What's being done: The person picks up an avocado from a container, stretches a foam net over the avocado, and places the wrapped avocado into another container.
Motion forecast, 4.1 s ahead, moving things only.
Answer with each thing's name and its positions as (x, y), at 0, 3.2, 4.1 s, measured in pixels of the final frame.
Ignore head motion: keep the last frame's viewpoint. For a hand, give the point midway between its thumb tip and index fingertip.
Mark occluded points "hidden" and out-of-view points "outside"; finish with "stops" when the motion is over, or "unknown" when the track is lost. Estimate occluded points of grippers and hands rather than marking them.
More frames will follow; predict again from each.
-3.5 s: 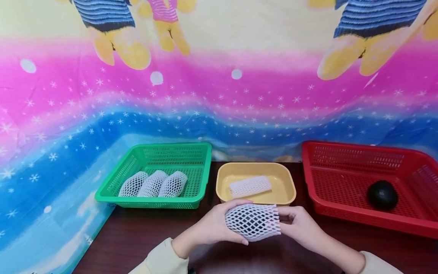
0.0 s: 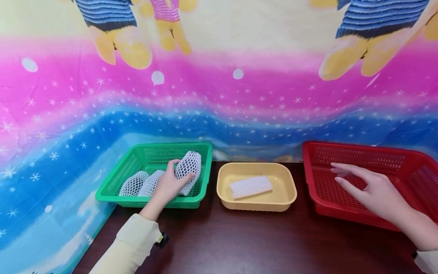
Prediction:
avocado in white foam net: (188, 170) (195, 181) (193, 182)
dark avocado: hidden (371, 191) (362, 182)
left hand: (189, 168) (195, 179) (192, 177)
right hand: (338, 174) (367, 192) (357, 182)

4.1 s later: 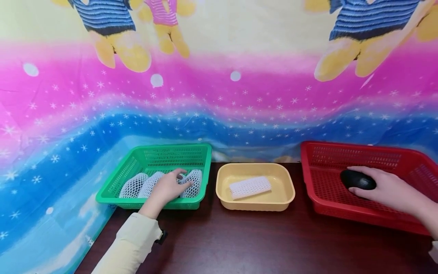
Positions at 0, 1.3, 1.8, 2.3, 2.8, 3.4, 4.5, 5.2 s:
dark avocado: (358, 180) (320, 200) (305, 217) (293, 225) (279, 233) (272, 235) (270, 235) (269, 233)
white foam net sleeve: (250, 187) (250, 187) (250, 187) (250, 187) (250, 187) (254, 185) (251, 177) (247, 175)
left hand: (191, 177) (209, 171) (227, 175) (240, 177) (246, 182) (249, 188) (246, 182) (243, 180)
right hand: (354, 181) (313, 200) (297, 217) (285, 226) (274, 234) (268, 236) (266, 237) (266, 231)

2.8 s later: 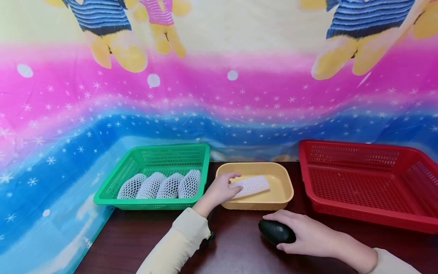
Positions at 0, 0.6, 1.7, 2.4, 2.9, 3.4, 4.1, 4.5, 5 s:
dark avocado: (277, 232) (270, 234) (268, 235) stops
white foam net sleeve: (250, 186) (252, 185) (250, 176) (245, 175) (240, 184) (236, 202) (239, 216) stops
left hand: (245, 182) (248, 188) (244, 182) (241, 180) (235, 189) (231, 206) (238, 220) (244, 216) (238, 211)
right hand: (272, 234) (267, 236) (265, 236) (264, 231) (269, 207) (271, 205) (258, 227) (257, 228) (260, 226)

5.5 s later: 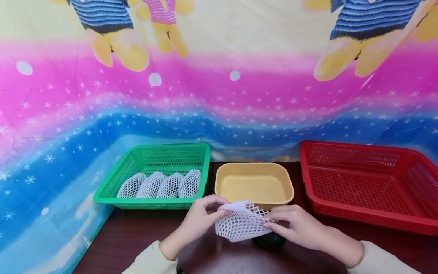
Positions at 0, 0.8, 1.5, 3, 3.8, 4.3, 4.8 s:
white foam net sleeve: (242, 221) (241, 225) (236, 222) (235, 222) (234, 223) (228, 213) (221, 216)
left hand: (234, 210) (246, 217) (236, 208) (234, 217) (241, 228) (230, 222) (223, 224)
right hand: (265, 226) (260, 230) (257, 230) (256, 237) (250, 229) (257, 216) (268, 222)

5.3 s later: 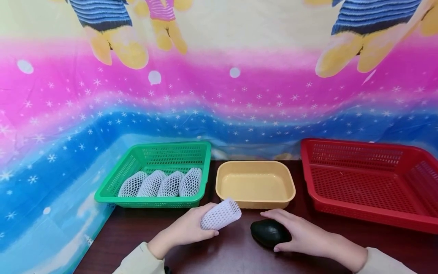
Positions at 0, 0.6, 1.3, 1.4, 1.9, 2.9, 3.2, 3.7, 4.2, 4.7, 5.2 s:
dark avocado: (270, 233) (269, 233) (270, 226) (270, 223) (271, 217) (263, 220) (262, 219) (258, 221) (257, 220) (254, 220) (251, 220)
white foam net sleeve: (221, 215) (221, 216) (222, 216) (222, 215) (226, 218) (234, 221) (236, 219) (239, 220) (239, 219) (242, 220) (246, 220)
left hand: (223, 222) (223, 223) (223, 222) (224, 222) (227, 224) (237, 225) (239, 220) (244, 219) (245, 218) (248, 220) (252, 221)
right hand: (269, 232) (267, 235) (268, 228) (269, 225) (269, 220) (262, 222) stops

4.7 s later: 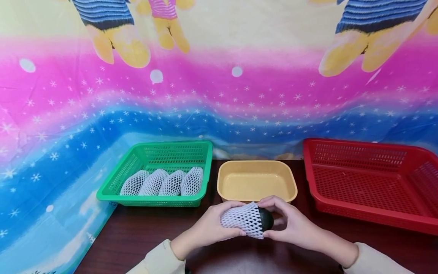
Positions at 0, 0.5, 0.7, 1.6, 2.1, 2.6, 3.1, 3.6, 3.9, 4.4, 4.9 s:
dark avocado: (255, 221) (252, 221) (253, 220) (252, 213) (251, 216) (251, 212) (248, 215) (247, 217) (246, 215) (240, 208) (229, 200)
white foam net sleeve: (244, 220) (247, 221) (247, 220) (246, 213) (249, 216) (247, 212) (248, 215) (248, 217) (248, 215) (242, 208) (231, 200)
left hand: (249, 220) (253, 221) (252, 221) (248, 212) (251, 217) (245, 210) (249, 215) (249, 215) (249, 215) (243, 208) (230, 199)
right hand: (262, 220) (261, 221) (262, 219) (268, 212) (267, 214) (270, 211) (269, 216) (266, 217) (264, 215) (265, 209) (270, 209)

